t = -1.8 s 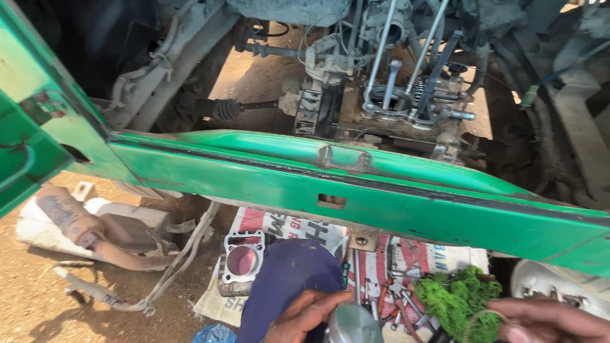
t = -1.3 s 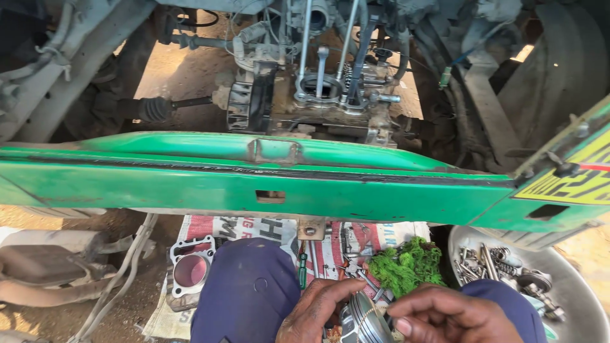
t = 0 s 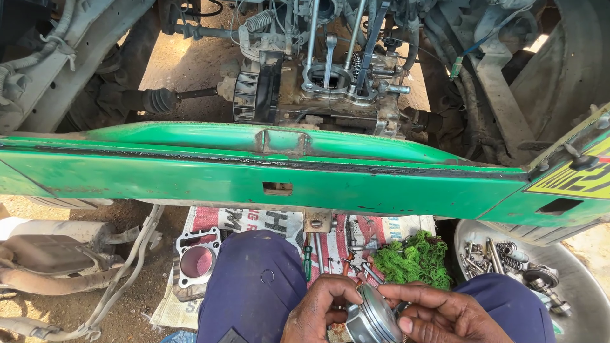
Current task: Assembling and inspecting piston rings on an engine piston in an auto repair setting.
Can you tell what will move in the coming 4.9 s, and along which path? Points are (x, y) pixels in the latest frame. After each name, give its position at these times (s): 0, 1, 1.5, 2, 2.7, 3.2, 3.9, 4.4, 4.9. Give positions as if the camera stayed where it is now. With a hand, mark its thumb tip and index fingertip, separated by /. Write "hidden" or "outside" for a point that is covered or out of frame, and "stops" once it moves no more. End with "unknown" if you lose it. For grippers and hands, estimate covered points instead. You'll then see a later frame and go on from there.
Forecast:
silver engine piston: (372, 315) (357, 295) (359, 294) (361, 295) (388, 320) (396, 326) (349, 327) (360, 331) (373, 336)
thin metal piston ring: (380, 311) (360, 291) (361, 290) (364, 290) (395, 317) (404, 323) hidden hidden hidden
left hand: (361, 328)/(353, 291) (370, 314)/(335, 275) (372, 314)/(338, 276) (375, 315)/(341, 276) (375, 338)/(359, 287) (383, 341)/(369, 294) (336, 332)/(339, 298) unknown
right hand: (406, 324)/(388, 293) (381, 319)/(389, 311) (379, 323)/(386, 313) (381, 321)/(386, 310) outside/(387, 279) outside/(386, 282) outside outside outside

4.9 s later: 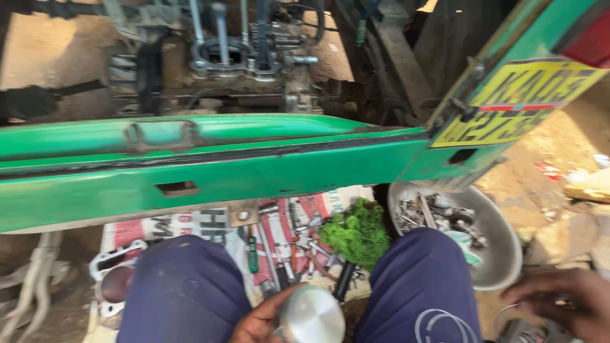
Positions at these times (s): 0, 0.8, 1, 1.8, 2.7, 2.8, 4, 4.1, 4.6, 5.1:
silver engine piston: (310, 317) (307, 286) (307, 281) (303, 280) (308, 290) (309, 298) (306, 304) (304, 299) (296, 282) (296, 281)
thin metal piston ring: (518, 323) (318, 275) (322, 267) (311, 270) (314, 286) (314, 294) (313, 299) (311, 294) (299, 279) (298, 279)
left hand: (295, 335)/(301, 289) (316, 311)/(286, 273) (316, 306)/(282, 270) (302, 301)/(278, 276) (305, 317)/(275, 281) (292, 320)/(277, 275) (297, 330)/(282, 279) (293, 324)/(284, 273) (285, 295)/(282, 255) (284, 293)/(284, 253)
right hand: (523, 303)/(513, 295) (338, 309)/(341, 298) (341, 316)/(336, 289) (327, 306)/(327, 290) (334, 302)/(324, 265) (334, 312)/(322, 272) (332, 314)/(326, 264) (326, 318)/(323, 263) (315, 310)/(312, 265) (315, 307)/(311, 265)

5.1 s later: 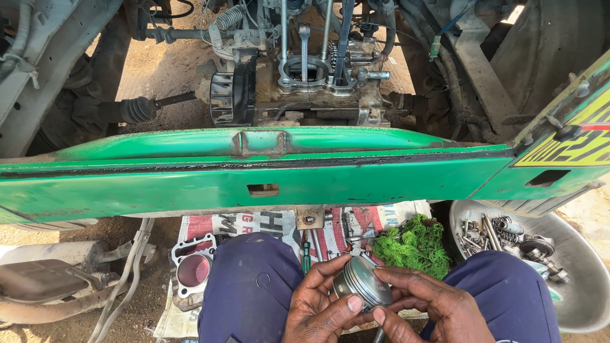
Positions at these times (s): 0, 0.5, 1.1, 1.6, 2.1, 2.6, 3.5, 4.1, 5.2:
silver engine piston: (361, 285) (364, 285) (363, 284) (358, 279) (360, 279) (353, 271) stops
left hand: (352, 294)/(349, 257) (352, 295)/(352, 257) (357, 299)/(352, 259) (340, 283)/(343, 252) (344, 287)/(342, 252) (344, 290)/(331, 250) (346, 293)/(333, 255) (346, 291)/(337, 260) (342, 282)/(335, 246)
right hand: (380, 313)/(376, 272) (380, 310)/(376, 276) (381, 309)/(377, 274) (384, 305)/(376, 261) (383, 304)/(377, 263) outside (401, 339)/outside (399, 336)/outside (473, 310)/(470, 301)

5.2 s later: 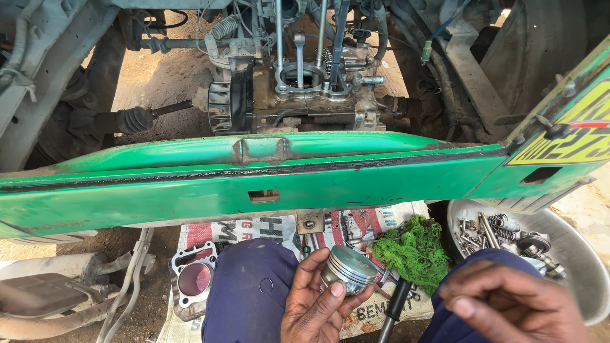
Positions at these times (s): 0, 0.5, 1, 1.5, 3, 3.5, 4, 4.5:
silver engine piston: (349, 271) (368, 284) (374, 304) (371, 307) (371, 312) (369, 314) (365, 316) (364, 313)
left hand: (337, 284)/(329, 248) (348, 291)/(350, 260) (364, 310)/(362, 276) (368, 318)/(360, 278) (366, 320)/(364, 277) (360, 316)/(360, 280) (353, 313)/(354, 277) (360, 322)/(356, 280)
right hand: (463, 306)/(461, 297) (404, 314)/(377, 255) (389, 342)/(364, 281) outside/(366, 289) (419, 330)/(379, 302) (418, 329)/(380, 305) (412, 334)/(370, 308) outside/(362, 297)

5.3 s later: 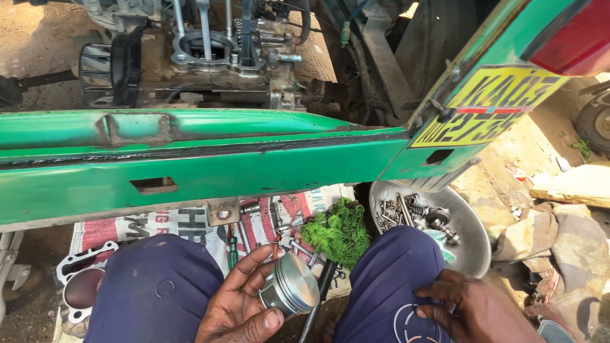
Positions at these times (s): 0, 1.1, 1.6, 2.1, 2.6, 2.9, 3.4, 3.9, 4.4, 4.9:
silver engine piston: (289, 286) (290, 286) (292, 288) (292, 275) (277, 268) (276, 264) (270, 259) (270, 260) (270, 259) (269, 266)
dark-edged metal piston ring: (416, 325) (441, 309) (442, 299) (444, 264) (330, 241) (282, 255) (276, 247) (273, 250) (272, 252) (271, 262)
left hand: (272, 306)/(270, 250) (280, 312)/(275, 258) (280, 313)/(275, 260) (285, 301)/(269, 251) (276, 295)/(262, 246) (278, 297)/(257, 239) (257, 293)/(248, 242) (255, 280)/(249, 238) (255, 283)/(248, 241) (252, 289)/(238, 243)
right hand: (422, 314)/(421, 301) (461, 299)/(459, 295) (466, 291)/(458, 290) (474, 268)/(470, 253) (358, 250)/(357, 239) (300, 284)/(298, 274) (292, 284)/(287, 275) (287, 293)/(288, 280) (286, 283)/(291, 271) (286, 286)/(284, 259)

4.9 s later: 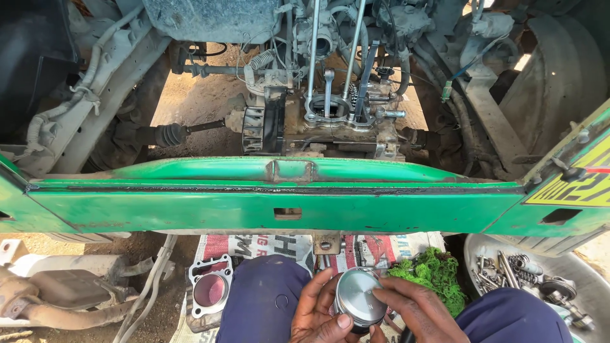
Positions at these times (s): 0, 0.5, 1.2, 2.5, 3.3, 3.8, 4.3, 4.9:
silver engine piston: (360, 298) (366, 305) (369, 308) (373, 309) (373, 310) stops
dark-edged metal piston ring: (362, 294) (367, 301) (368, 304) (374, 303) (377, 305) (377, 308) stops
left hand: (345, 317)/(331, 271) (344, 317)/(344, 280) (344, 313)/(348, 280) (353, 301)/(358, 280) (367, 319)/(359, 282) (377, 332)/(361, 284) outside/(367, 288) (383, 342)/(365, 289)
right hand: (375, 321)/(375, 294) (380, 328)/(374, 290) (382, 334)/(377, 291) (390, 329)/(386, 298) (398, 333)/(392, 311) (403, 341)/(395, 318) (399, 340)/(398, 320) (396, 340)/(395, 322)

